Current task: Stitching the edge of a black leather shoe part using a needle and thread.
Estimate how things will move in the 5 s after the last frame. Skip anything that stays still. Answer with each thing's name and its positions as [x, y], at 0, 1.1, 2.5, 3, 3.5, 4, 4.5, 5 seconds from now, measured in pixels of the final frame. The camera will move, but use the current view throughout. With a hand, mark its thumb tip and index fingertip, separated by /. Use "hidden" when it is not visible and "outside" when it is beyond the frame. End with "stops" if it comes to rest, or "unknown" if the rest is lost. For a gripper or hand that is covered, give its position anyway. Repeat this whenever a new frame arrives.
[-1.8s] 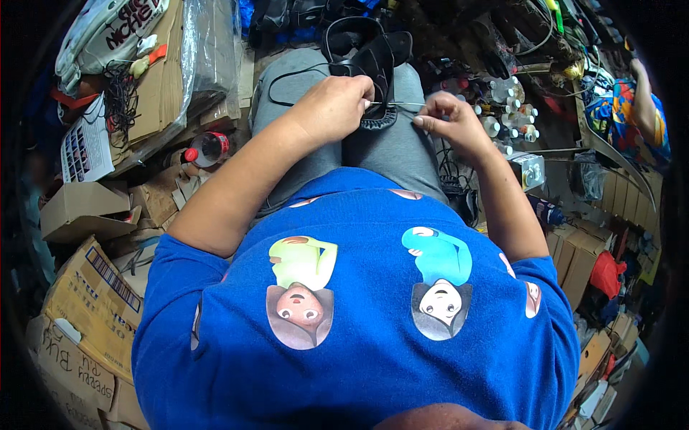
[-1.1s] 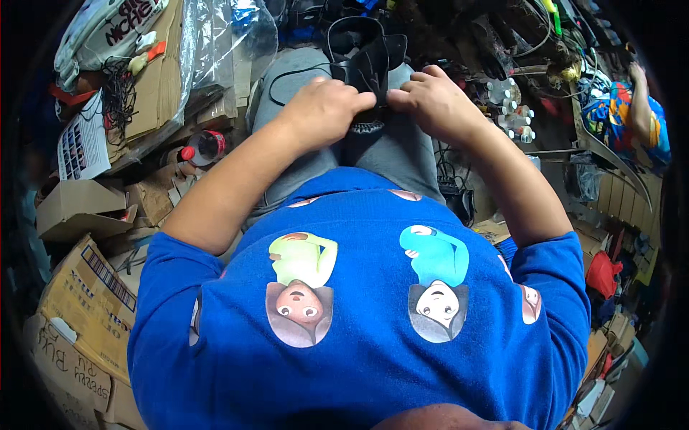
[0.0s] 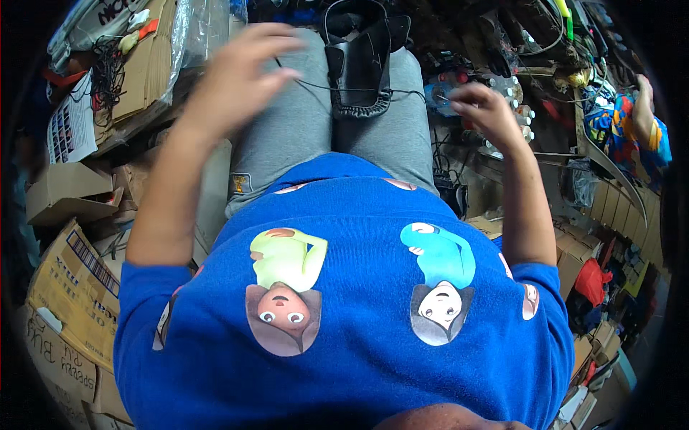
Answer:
black leather shoe upper: [361, 59] [370, 57] [361, 59] [371, 73] stops
black thread: [307, 84] [259, 54] [283, 64] [248, 70] [410, 76] [410, 77] [400, 88] [260, 51]
left hand: [284, 69]/[289, 40] [366, 85]/[383, 81] [244, 16]/[246, 39] [390, 75]/[384, 50] [386, 73]/[382, 59] [384, 73]/[388, 68] [385, 74]/[391, 69] [370, 62]/[392, 53]
right hand: [459, 111]/[457, 101] [402, 99]/[390, 94] [458, 115]/[453, 117] [402, 92]/[413, 96] [431, 111]/[443, 117] [424, 101]/[409, 87] [423, 95]/[405, 83] [403, 92]/[396, 81]

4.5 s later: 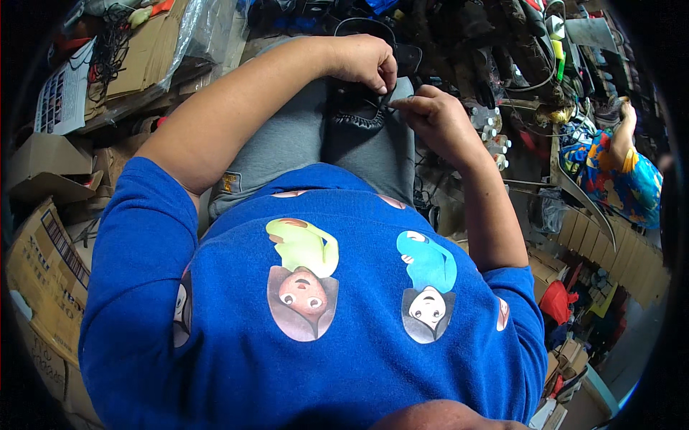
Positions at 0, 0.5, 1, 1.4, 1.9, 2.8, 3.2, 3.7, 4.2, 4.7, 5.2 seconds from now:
black leather shoe upper: [361, 88] [363, 92] [365, 74] [367, 74] [370, 74] [373, 66] [372, 66] [375, 67] [364, 72] [364, 72] [370, 77]
black thread: [392, 110] [264, 53] [263, 59] [271, 58] [273, 57] [279, 57] [286, 60] [293, 60] [314, 62] [322, 63] [398, 105]
metal sewing needle: [385, 105] [383, 105] [380, 104] [380, 106] [382, 106] [377, 108] [364, 104] [351, 108] [336, 112] [320, 117] hidden
metal sewing needle: hidden hidden [354, 94] [371, 103] [372, 102] [381, 108] [400, 107] [400, 113] [399, 118] [398, 123] hidden
left hand: [379, 94]/[385, 90] [368, 81]/[390, 75] [327, 98]/[338, 94] [350, 101]/[362, 96] [349, 100]/[358, 96] [368, 107]/[363, 99] [351, 101]/[352, 96] [360, 106]/[366, 103] [300, 95]/[314, 90] [301, 109]/[299, 98] [362, 96]/[381, 68]
right hand: [412, 118]/[397, 105] [393, 113]/[389, 102] [402, 126]/[389, 110] [406, 116]/[389, 104] [403, 115]/[389, 106] [387, 109]/[383, 103] [399, 118]/[400, 110] [430, 94]/[436, 86] [427, 114]/[422, 110] [411, 128]/[420, 126] [422, 114]/[418, 105]

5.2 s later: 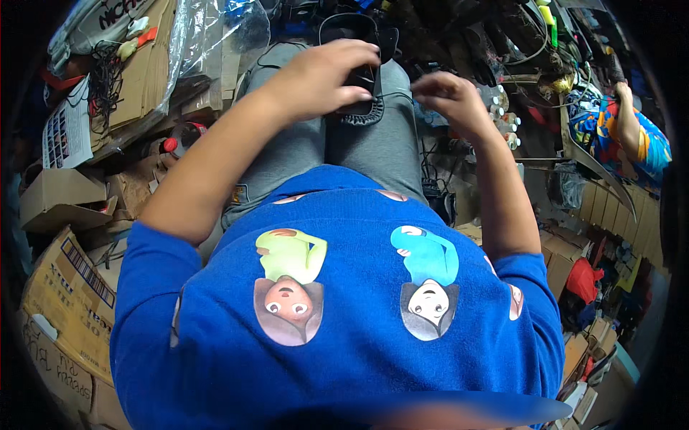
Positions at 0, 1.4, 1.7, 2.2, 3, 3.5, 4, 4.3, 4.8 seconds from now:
black leather shoe upper: [360, 71] [363, 71] [356, 78] [349, 73] [349, 73] [349, 73] [347, 68] stops
black thread: [396, 95] [264, 57] [219, 73] [275, 62] [211, 189] [129, 211] [92, 358] [122, 369] [105, 409]
left hand: [356, 91]/[371, 61] [359, 101]/[376, 94] [365, 93]/[376, 84] [322, 114]/[333, 98] [266, 63]/[252, 82] [223, 44]/[222, 79] [332, 134]/[341, 115] [330, 137]/[337, 118] [344, 133]/[340, 111]
right hand: [422, 101]/[417, 92] [399, 110]/[389, 107] [395, 100]/[390, 97] [488, 96]/[462, 85] [408, 114]/[418, 124] [424, 129]/[426, 134] [405, 127]/[395, 108] outside outside

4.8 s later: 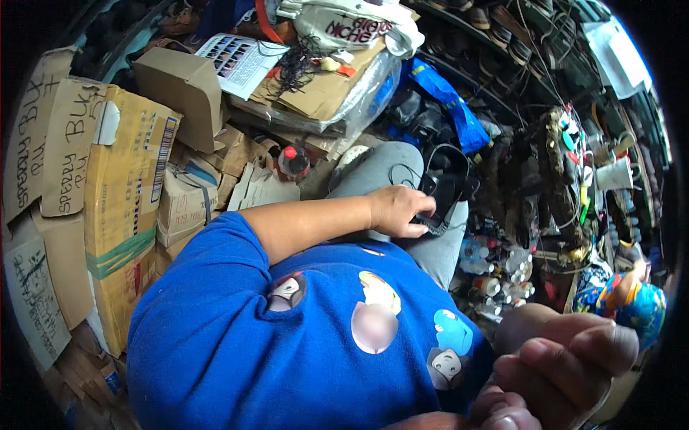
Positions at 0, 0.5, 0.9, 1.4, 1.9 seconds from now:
black leather shoe upper: [444, 188] [442, 194] [435, 207] [440, 209] [440, 201]
black thread: [403, 175] [481, 160] [436, 169] [425, 171] [458, 227]
left hand: [421, 230]/[427, 214] [451, 214]/[449, 191] [450, 217]/[450, 206] [453, 221]/[453, 217] [451, 213]/[450, 209]
right hand: [492, 398]/[498, 379] [600, 355]/[412, 425] [523, 243]/[470, 239] [452, 240]/[460, 243] [469, 246]/[468, 238]

